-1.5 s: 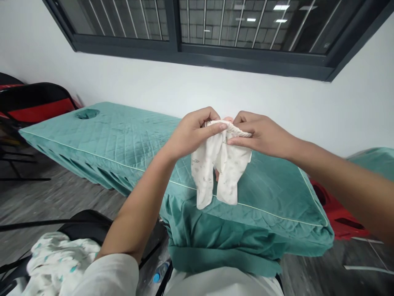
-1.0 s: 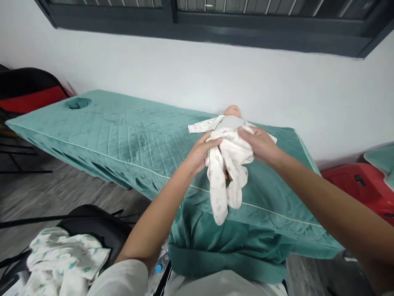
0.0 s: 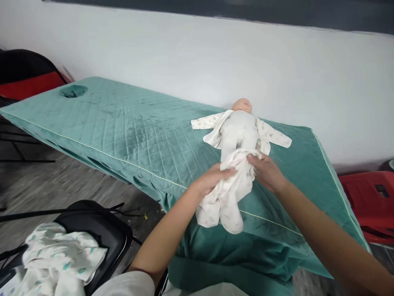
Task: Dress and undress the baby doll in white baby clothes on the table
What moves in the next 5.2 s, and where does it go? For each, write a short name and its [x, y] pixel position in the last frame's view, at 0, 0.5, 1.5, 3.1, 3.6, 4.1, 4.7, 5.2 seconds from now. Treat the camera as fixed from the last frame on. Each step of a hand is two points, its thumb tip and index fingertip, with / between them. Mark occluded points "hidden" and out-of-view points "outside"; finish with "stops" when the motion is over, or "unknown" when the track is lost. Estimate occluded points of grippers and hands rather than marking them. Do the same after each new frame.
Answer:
white patterned baby pants: [229, 187] [227, 193] [230, 195] [236, 165] [230, 164] [233, 161] [234, 162] [229, 162]
left hand: [237, 171]/[241, 170] [239, 187]/[241, 179] [237, 172]/[237, 174] [244, 140]/[242, 137] [231, 138]/[229, 137] [233, 142]/[232, 142] [238, 149]/[237, 148] [230, 140]/[231, 142]
right hand: [245, 157]/[240, 159] [248, 191]/[239, 185] [245, 189]/[240, 183] [256, 151]/[256, 147] [229, 144]/[235, 146] [238, 140]/[237, 138] [238, 139]/[241, 140] [230, 155]/[227, 150]

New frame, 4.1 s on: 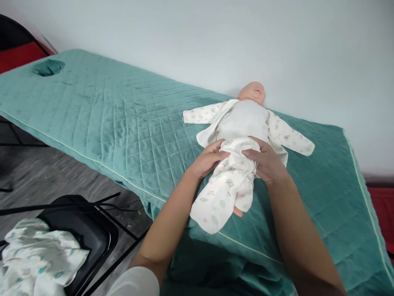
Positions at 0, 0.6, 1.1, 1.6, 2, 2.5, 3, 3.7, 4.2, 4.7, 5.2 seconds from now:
white patterned baby pants: [229, 181] [231, 183] [224, 182] [227, 180] [230, 177] [232, 175] [235, 175] [231, 185] [236, 202] stops
left hand: [232, 154]/[231, 150] [238, 168]/[238, 160] [228, 152]/[230, 150] [229, 150]/[231, 149] [229, 150]/[232, 147] [229, 158]/[236, 146] [236, 168]/[235, 158] [224, 173]/[226, 165] [222, 220]/[225, 207] [217, 217]/[215, 215] [214, 206]/[213, 206]
right hand: [240, 152]/[238, 147] [241, 149]/[245, 150] [226, 172]/[223, 163] [230, 159]/[227, 146] [235, 152]/[234, 146] [238, 147]/[237, 144] [238, 145]/[237, 144] [231, 167]/[230, 164] [237, 172]/[231, 173] [234, 178]/[233, 179] [231, 180]/[235, 181]

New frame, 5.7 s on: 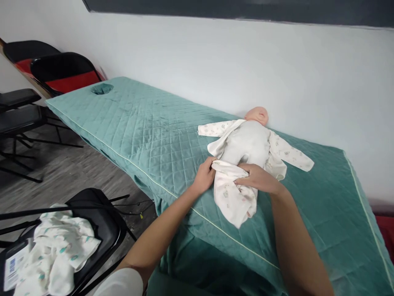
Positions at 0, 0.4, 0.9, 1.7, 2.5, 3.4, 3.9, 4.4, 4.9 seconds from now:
white patterned baby pants: [234, 192] [234, 182] [235, 180] [236, 184] [241, 175] stops
left hand: [215, 167]/[219, 165] [224, 150]/[228, 148] [227, 149]/[230, 147] [235, 159]/[235, 161] [225, 147]/[225, 150] [228, 152]/[229, 152] [226, 152]/[227, 153] [236, 152]/[237, 149] [229, 150]/[232, 151]
right hand: [234, 181]/[233, 177] [235, 172]/[238, 175] [237, 162]/[237, 164] [245, 162]/[246, 163] [277, 149]/[279, 155] [264, 162]/[265, 161] [257, 164]/[253, 157] [260, 166]/[255, 152] [257, 156]/[256, 149]

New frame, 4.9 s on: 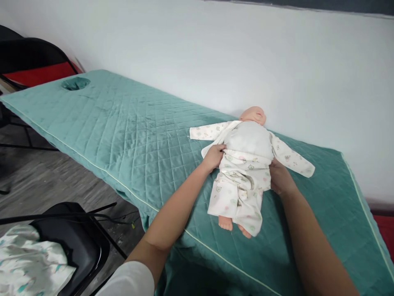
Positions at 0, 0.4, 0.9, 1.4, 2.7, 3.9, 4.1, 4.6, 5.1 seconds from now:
left hand: [225, 156]/[228, 157] [231, 152]/[231, 150] [238, 162]/[234, 159] [237, 136]/[233, 138] [225, 148]/[227, 147] [232, 140]/[234, 137] [236, 139]/[234, 138] [239, 139]/[237, 141] [242, 130]/[240, 132]
right hand: [257, 165]/[255, 156] [270, 162]/[274, 157] [259, 166]/[265, 168] [266, 144]/[271, 148] [263, 160]/[260, 156] [265, 149]/[267, 148] [264, 150]/[267, 152] [266, 143]/[268, 148] [266, 135]/[268, 140]

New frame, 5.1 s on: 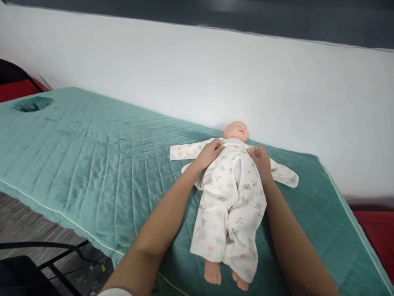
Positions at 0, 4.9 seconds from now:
left hand: [224, 147]/[223, 148] [222, 160]/[224, 159]

